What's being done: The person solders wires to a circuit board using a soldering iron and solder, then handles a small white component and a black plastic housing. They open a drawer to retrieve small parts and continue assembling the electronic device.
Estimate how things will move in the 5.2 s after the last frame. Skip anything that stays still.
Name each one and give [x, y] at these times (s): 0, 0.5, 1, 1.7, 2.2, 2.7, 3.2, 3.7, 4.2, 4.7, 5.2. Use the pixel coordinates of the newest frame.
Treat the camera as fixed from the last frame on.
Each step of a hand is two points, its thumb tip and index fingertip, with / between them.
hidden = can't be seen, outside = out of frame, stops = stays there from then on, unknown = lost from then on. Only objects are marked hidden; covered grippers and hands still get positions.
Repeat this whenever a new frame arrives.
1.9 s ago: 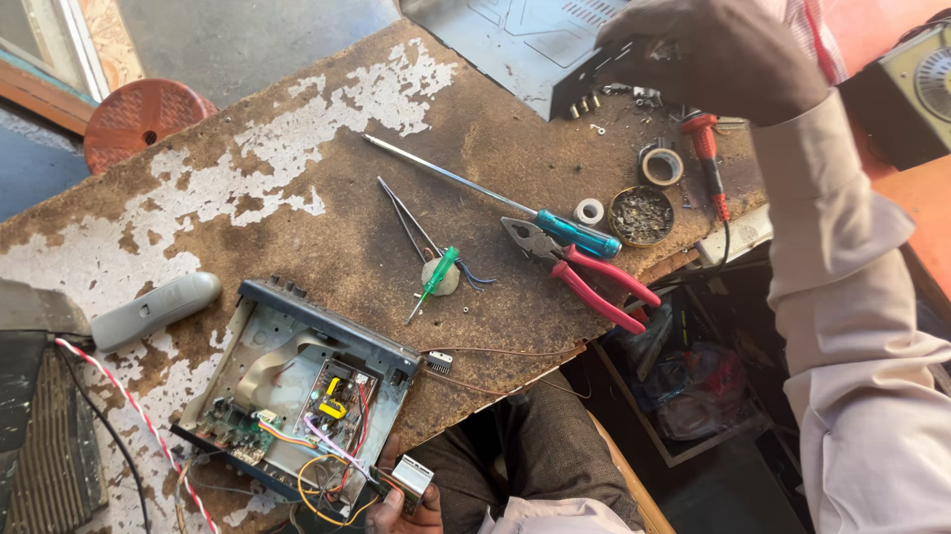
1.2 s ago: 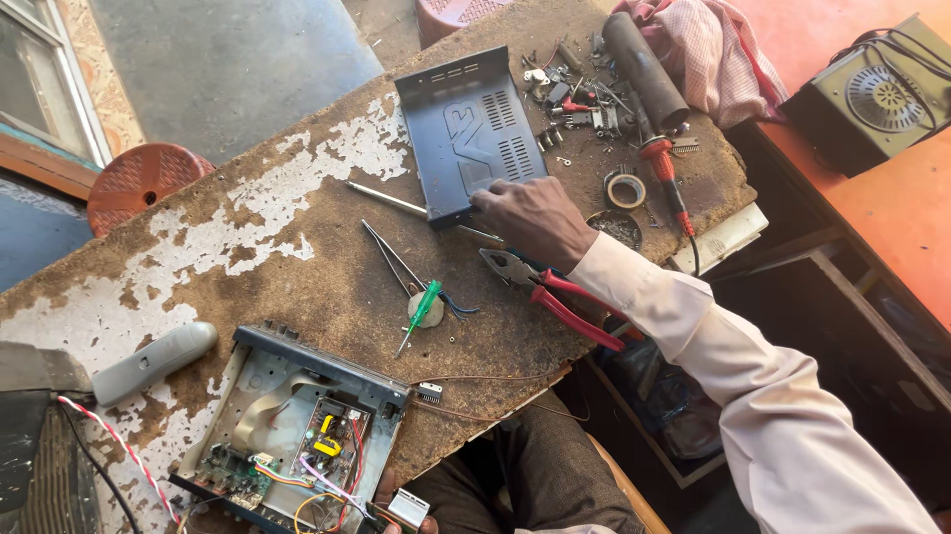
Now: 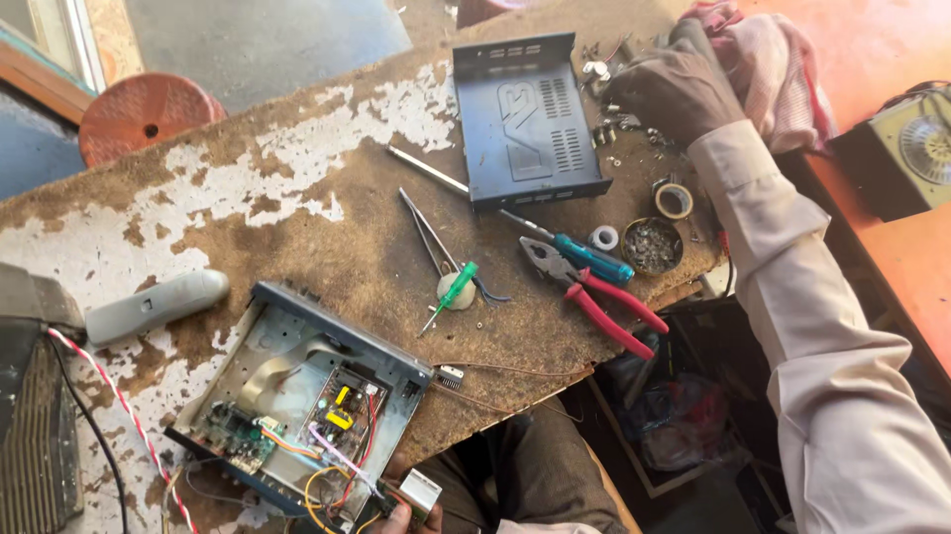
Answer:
small green circuit board with heat sink: [413, 495] [432, 443] [399, 509] [410, 451] [432, 444] [369, 480] [303, 490] [377, 436] [388, 423] [387, 396] [387, 396]
open metal chassis with electronics: [302, 408] [302, 408] [302, 408] [302, 408] [302, 408] [282, 389] [230, 410] [267, 407] [268, 373] stops
left hand: [401, 495]/[378, 483] [422, 468]/[404, 441] [396, 516]/[383, 493] [410, 461]/[402, 442] [413, 495]/[405, 473] [323, 531]/[325, 510] outside/[243, 527] [310, 508]/[329, 491] [355, 493]/[372, 494] [456, 524]/[443, 511] [455, 298]/[447, 294]
right hand: [622, 98]/[618, 100] [527, 132]/[523, 130] [557, 316]/[557, 311] [435, 442]/[435, 400] [454, 429]/[455, 392] [401, 474]/[402, 438] [338, 462]/[333, 439] [394, 418]/[401, 394] [409, 408]/[406, 389] [512, 379]/[517, 361] [550, 402]/[549, 384]

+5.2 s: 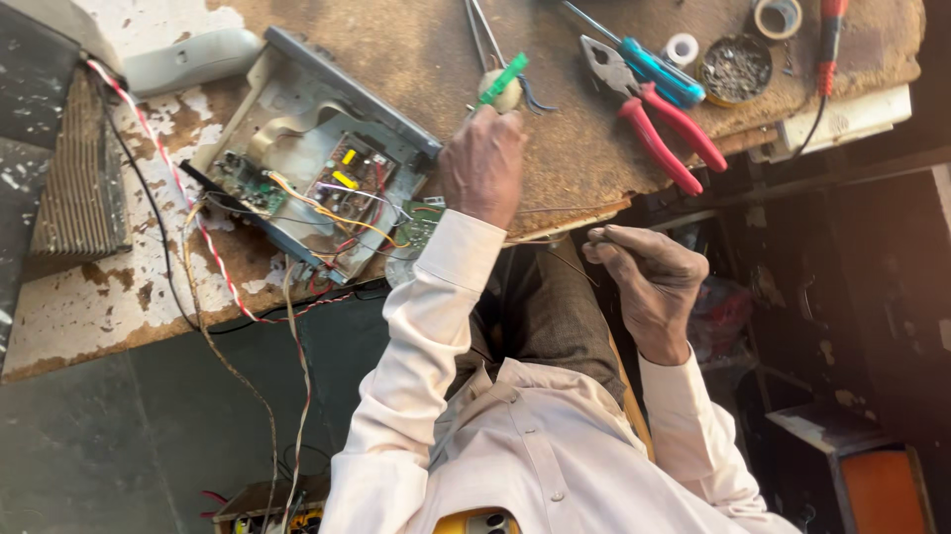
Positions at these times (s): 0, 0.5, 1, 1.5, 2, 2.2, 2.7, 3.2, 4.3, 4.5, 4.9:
tiny metal nut: hidden hidden hidden [531, 305] [529, 314] [529, 326] [545, 316] [522, 331] [525, 329] [526, 330] hidden
left hand: [521, 133]/[513, 127] [504, 130]/[501, 129] [546, 297]/[549, 287] [488, 291]/[492, 284] [491, 307]/[494, 300] [497, 319]/[499, 308] [532, 327]/[534, 312] [517, 346]/[512, 327] [518, 349]/[518, 330] [518, 348]/[518, 329] [534, 342]/[531, 332]
right hand: [607, 250]/[610, 232] [596, 266]/[603, 248] [661, 373]/[666, 355] [618, 380]/[622, 357] [600, 375]/[607, 352] [580, 365]/[590, 343] [545, 317]/[562, 306] [522, 332]/[538, 315] [522, 340]/[538, 321] [521, 344]/[539, 321] [551, 347]/[559, 325]

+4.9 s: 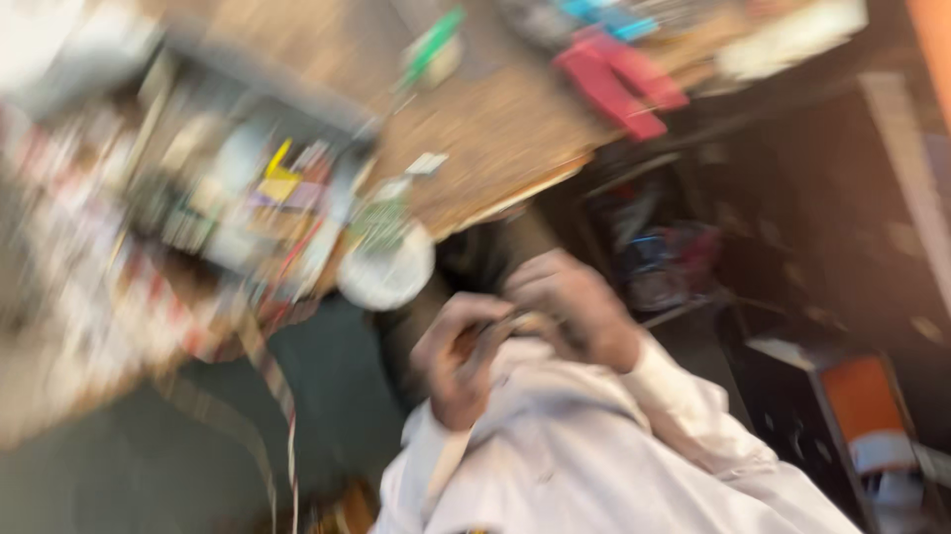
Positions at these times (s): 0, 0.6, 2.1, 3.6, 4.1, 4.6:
left hand: [505, 325]/[499, 316] [492, 325]/[483, 318] [515, 232]/[505, 221] unknown
right hand: [518, 326]/[521, 302] [546, 346]/[547, 325] [528, 201]/[553, 209] [503, 253]/[512, 260] [517, 282]/[503, 272] [513, 243]/[534, 246]

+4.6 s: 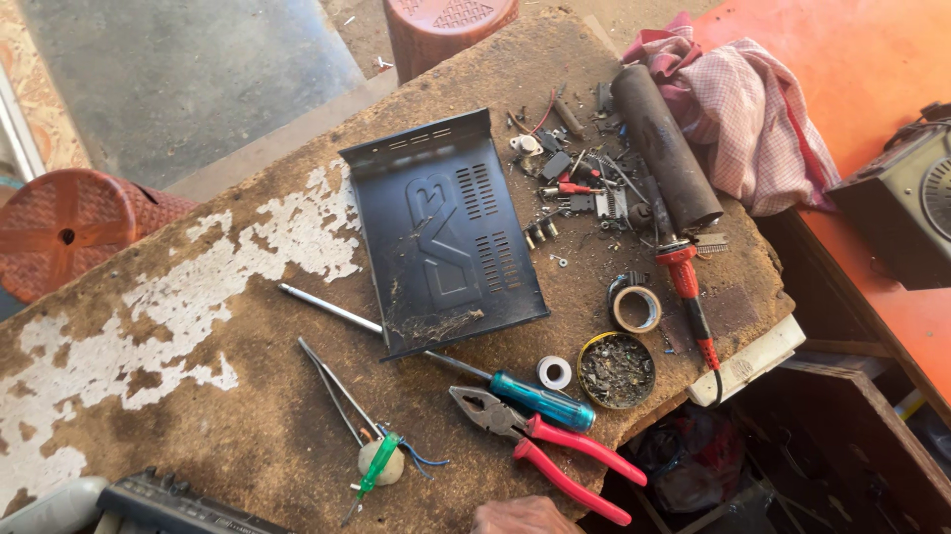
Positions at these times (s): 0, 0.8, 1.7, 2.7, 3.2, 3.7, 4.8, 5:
right hand: outside outside outside/[466, 520] [528, 168]/[527, 166] [545, 491]/[543, 482] outside outside outside

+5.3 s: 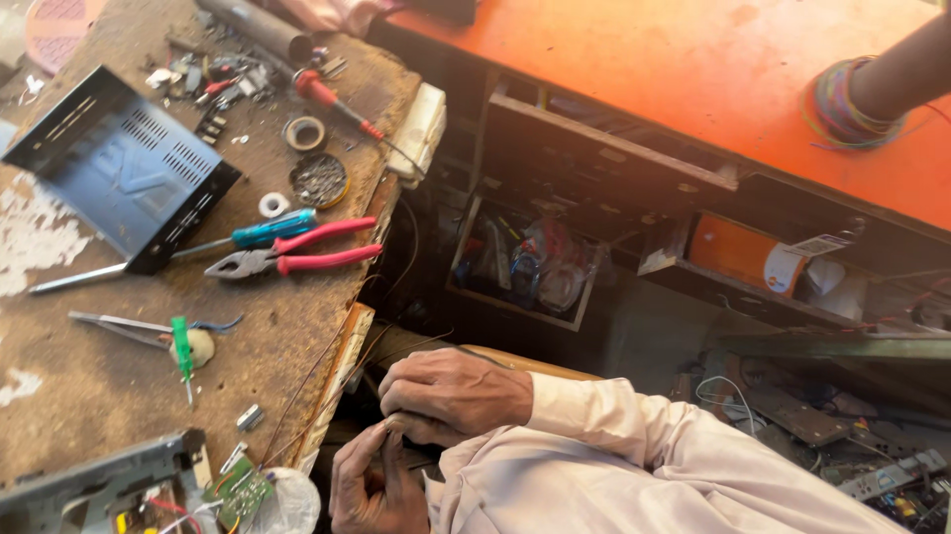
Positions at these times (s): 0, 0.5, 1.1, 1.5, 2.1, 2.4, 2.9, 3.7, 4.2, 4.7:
wooden drawer of parts: hidden hidden hidden hidden hidden hidden hidden [385, 242] [440, 274] [444, 294]
tiny metal nut: hidden hidden hidden hidden hidden hidden [403, 469] [405, 453] [406, 444] [364, 412]
left hand: [397, 427]/[380, 427] [402, 441]/[389, 434] [403, 440]/[386, 432] [406, 434]/[386, 430] [398, 436]/[387, 436] [403, 441]/[388, 441] [404, 468]/[390, 475] [402, 463]/[393, 466] [414, 451]/[398, 443] [359, 435]/[344, 434]
right hand: [392, 432]/[397, 412] [393, 437]/[415, 421] [389, 435]/[422, 423] [394, 424]/[424, 419] [399, 424]/[412, 421] [398, 433]/[428, 427] [414, 267]/[409, 266] [411, 238]/[410, 247] [511, 296]/[502, 303] [494, 309]/[511, 275]

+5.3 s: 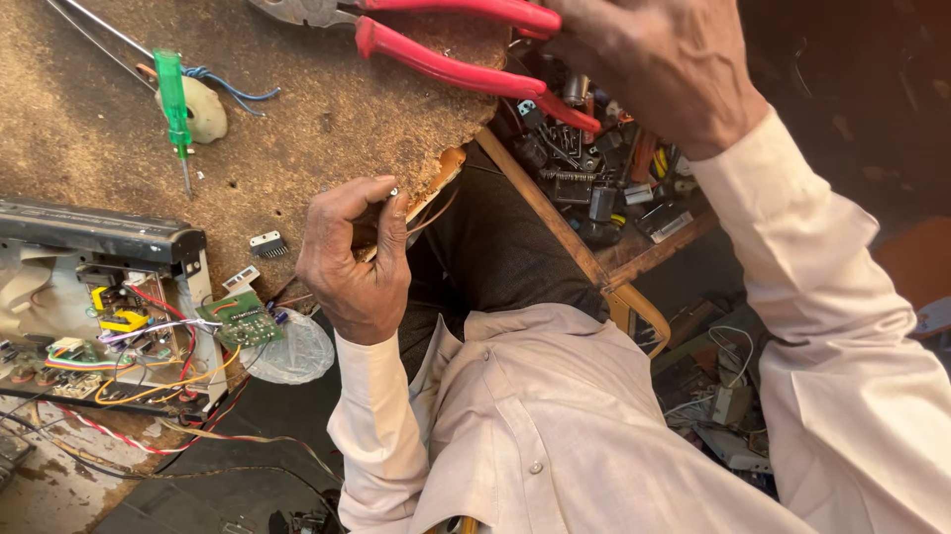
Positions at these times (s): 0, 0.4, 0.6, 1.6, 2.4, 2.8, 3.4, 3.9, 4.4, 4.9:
small red-handled wire cutter: [562, 107] [548, 79] [544, 50] [554, 56] stops
shiny metal cylinder: hidden [584, 45] [594, 7] stops
right hand: [571, 41]/[570, 21] [574, 182]/[562, 132] [571, 96]/[565, 75] [548, 125]/[585, 89] [598, 138]/[624, 95] [605, 146]/[635, 116] [691, 125]/[732, 106] [709, 128]/[737, 94] [634, 222]/[687, 127] [620, 247]/[655, 168]

